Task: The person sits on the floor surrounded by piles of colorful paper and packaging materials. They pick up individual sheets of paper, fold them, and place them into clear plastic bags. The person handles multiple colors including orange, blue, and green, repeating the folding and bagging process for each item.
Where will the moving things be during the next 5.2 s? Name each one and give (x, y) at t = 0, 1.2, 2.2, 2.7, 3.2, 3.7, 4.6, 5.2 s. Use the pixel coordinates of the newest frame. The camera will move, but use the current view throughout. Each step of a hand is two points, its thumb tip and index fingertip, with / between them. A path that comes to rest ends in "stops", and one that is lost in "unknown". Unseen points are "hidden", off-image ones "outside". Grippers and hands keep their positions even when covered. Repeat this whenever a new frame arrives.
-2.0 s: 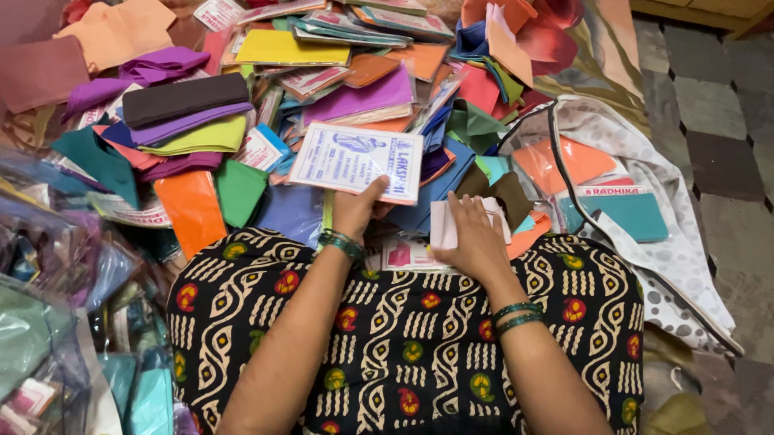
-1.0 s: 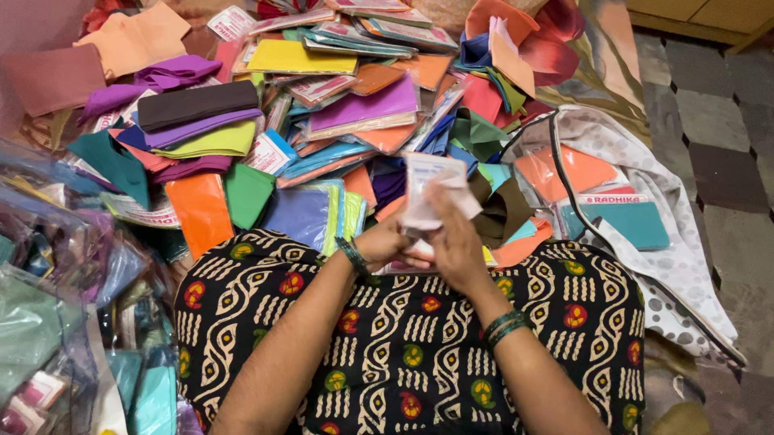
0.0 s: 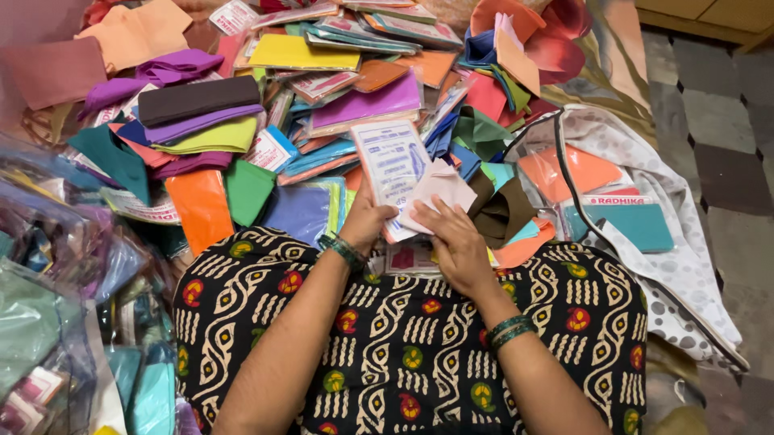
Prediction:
salmon-orange fabric packet with Lakshmi label: (393, 175) (419, 178) (420, 209) (411, 189) (424, 225) (376, 163) (670, 141) (567, 167)
pale pink folded cloth: (439, 197) (448, 240) (471, 203) (415, 228) (456, 197) (471, 213) (465, 228) (465, 228)
left hand: (395, 215)/(382, 159) (398, 187)/(397, 173) (389, 182)/(424, 189) (387, 183)/(420, 189) (408, 201)/(434, 206) (338, 158)/(373, 148) (379, 169)/(388, 159) (389, 190)/(391, 183)
right hand: (437, 234)/(416, 211) (459, 213)/(468, 189) (464, 211)/(466, 187) (410, 263)/(385, 248) (458, 219)/(446, 182) (462, 226)/(454, 196) (650, 178)/(658, 168) (549, 188)/(548, 189)

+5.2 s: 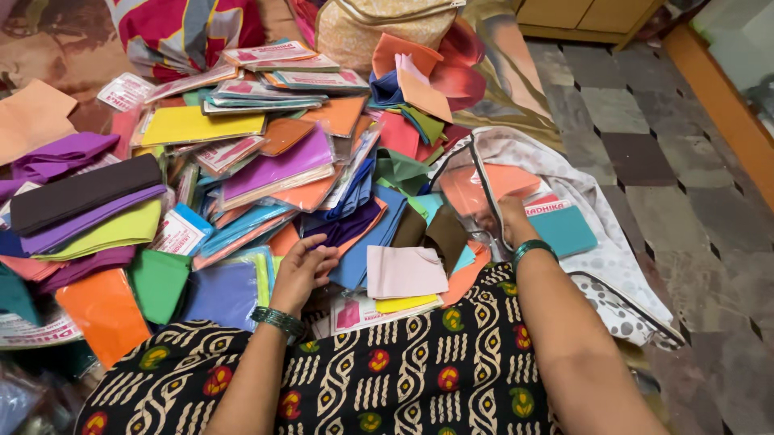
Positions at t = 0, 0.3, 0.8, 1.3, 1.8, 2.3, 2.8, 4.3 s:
salmon-orange fabric packet with Lakshmi label: (493, 187) (500, 187) (489, 205) stops
pale pink folded cloth: (405, 272) (405, 272) (391, 274) (425, 258) (399, 260) hidden hidden hidden
periwinkle blue folded cloth: (221, 294) (221, 294) (221, 294) (217, 292) (272, 291) (354, 264) (358, 264) (364, 247)
clear plastic sleeve: (221, 294) (221, 294) (221, 294) (216, 292) (272, 291) (354, 264) (359, 266) (359, 246)
lime green fabric packet: (261, 280) (261, 280) (261, 280) (290, 279) (331, 283) (298, 242) (315, 217) (184, 271)
left hand: (321, 249)/(324, 239) (323, 248)/(325, 239) (330, 256)/(329, 248) (267, 270)/(260, 255) (318, 253)/(314, 250) (344, 258)/(337, 240) (303, 234)/(285, 207) (306, 269)/(313, 242)
right hand: (484, 207)/(484, 208) (523, 181)/(541, 185) (375, 300)/(364, 255) (421, 251)/(420, 233) (391, 252)/(384, 240) (392, 253)/(386, 234) (387, 256)/(382, 238) (410, 245)/(414, 206)

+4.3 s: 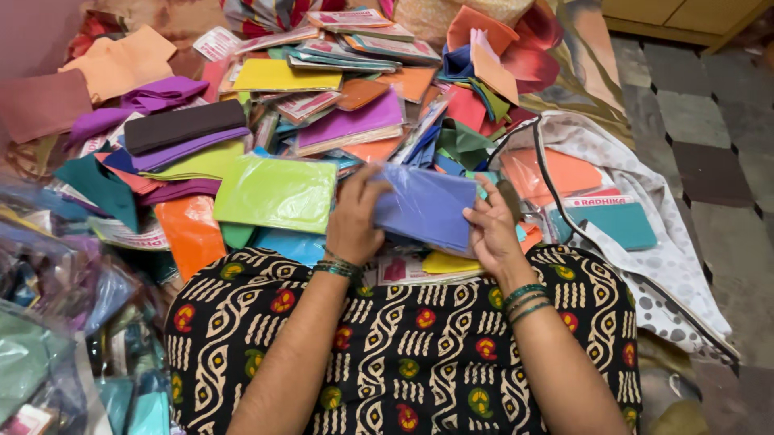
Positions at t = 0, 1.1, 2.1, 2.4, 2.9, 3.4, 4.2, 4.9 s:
periwinkle blue folded cloth: (426, 207) (417, 216) (478, 189) (499, 188) (421, 227) (408, 231) (416, 236) (393, 229)
clear plastic sleeve: (421, 205) (411, 216) (375, 199) (383, 236) (384, 268) (380, 279) stops
left hand: (371, 218)/(384, 192) (383, 192)/(381, 189) (318, 175)/(318, 188) (346, 197)/(340, 203) (355, 199)/(346, 198) (430, 241)/(417, 224) (388, 208)/(384, 207) (311, 204)/(295, 185)
right hand: (466, 214)/(475, 179) (452, 227)/(447, 218) (519, 195)/(516, 185) (540, 188)/(519, 177) (472, 208)/(463, 200) (446, 221)/(438, 204) (440, 226)/(434, 212) (488, 210)/(499, 188)

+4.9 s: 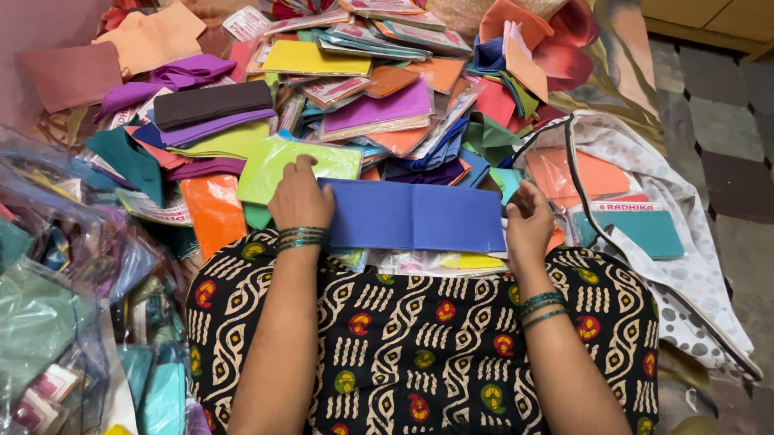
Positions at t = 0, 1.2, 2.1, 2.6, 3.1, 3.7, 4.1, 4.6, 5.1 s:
left hand: (330, 185)/(314, 165) (366, 189)/(356, 197) (370, 194)/(354, 203) (412, 203)/(405, 206) (414, 201)/(421, 201) (351, 176)/(350, 167) (361, 180)/(359, 170) (356, 180)/(353, 174) (343, 188)/(340, 175)
right hand: (508, 203)/(521, 181) (433, 240)/(416, 223) (434, 232)/(435, 214) (434, 229)/(438, 195) (439, 227)/(438, 197) (478, 212)/(488, 192) (465, 216)/(477, 196) (471, 215)/(479, 199) (477, 211)/(480, 198)

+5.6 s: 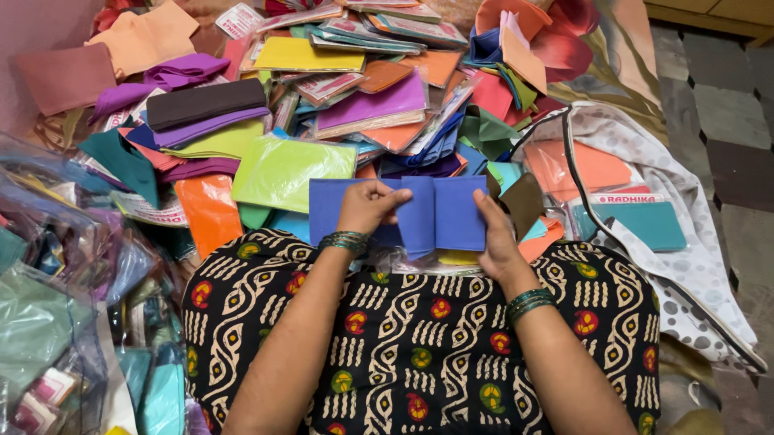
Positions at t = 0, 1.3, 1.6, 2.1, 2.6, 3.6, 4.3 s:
periwinkle blue folded cloth: (414, 214) (405, 212) (407, 213) (407, 214) (434, 212) (451, 216) (449, 212)
left hand: (406, 192)/(396, 199) (420, 193)/(429, 197) (413, 196)/(417, 198) (337, 191)/(310, 180) (394, 184)/(389, 159) (426, 224)/(402, 198) (413, 213)/(424, 181)
right hand: (480, 193)/(462, 193) (497, 191)/(478, 206) (476, 202)/(472, 203) (472, 205)/(474, 216) (491, 199)/(486, 197) (475, 210)/(483, 208) (481, 207)/(474, 179)

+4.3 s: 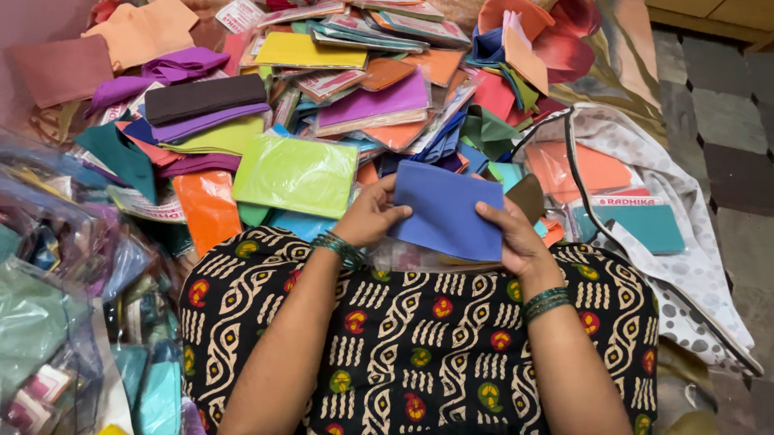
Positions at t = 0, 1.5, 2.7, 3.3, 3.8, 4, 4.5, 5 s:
periwinkle blue folded cloth: (447, 210) (501, 165) (496, 168) (499, 167) (509, 159) (509, 160) (463, 186) (461, 207)
clear plastic sleeve: (405, 254) (394, 220) (361, 163) (364, 136) (365, 160) (364, 161) (368, 189) (355, 184)
left hand: (412, 211)/(423, 179) (451, 262)/(425, 234) (403, 208)/(386, 158) (382, 167)/(382, 165) (413, 216)/(389, 195) (394, 204)/(387, 195) (398, 193)/(393, 197) (386, 183)/(383, 177)
right hand: (480, 206)/(473, 178) (519, 198)/(524, 186) (514, 197)/(517, 188) (516, 197)/(519, 187) (527, 191)/(531, 184) (526, 192)/(531, 183) (493, 202)/(492, 187) (491, 212)/(487, 203)

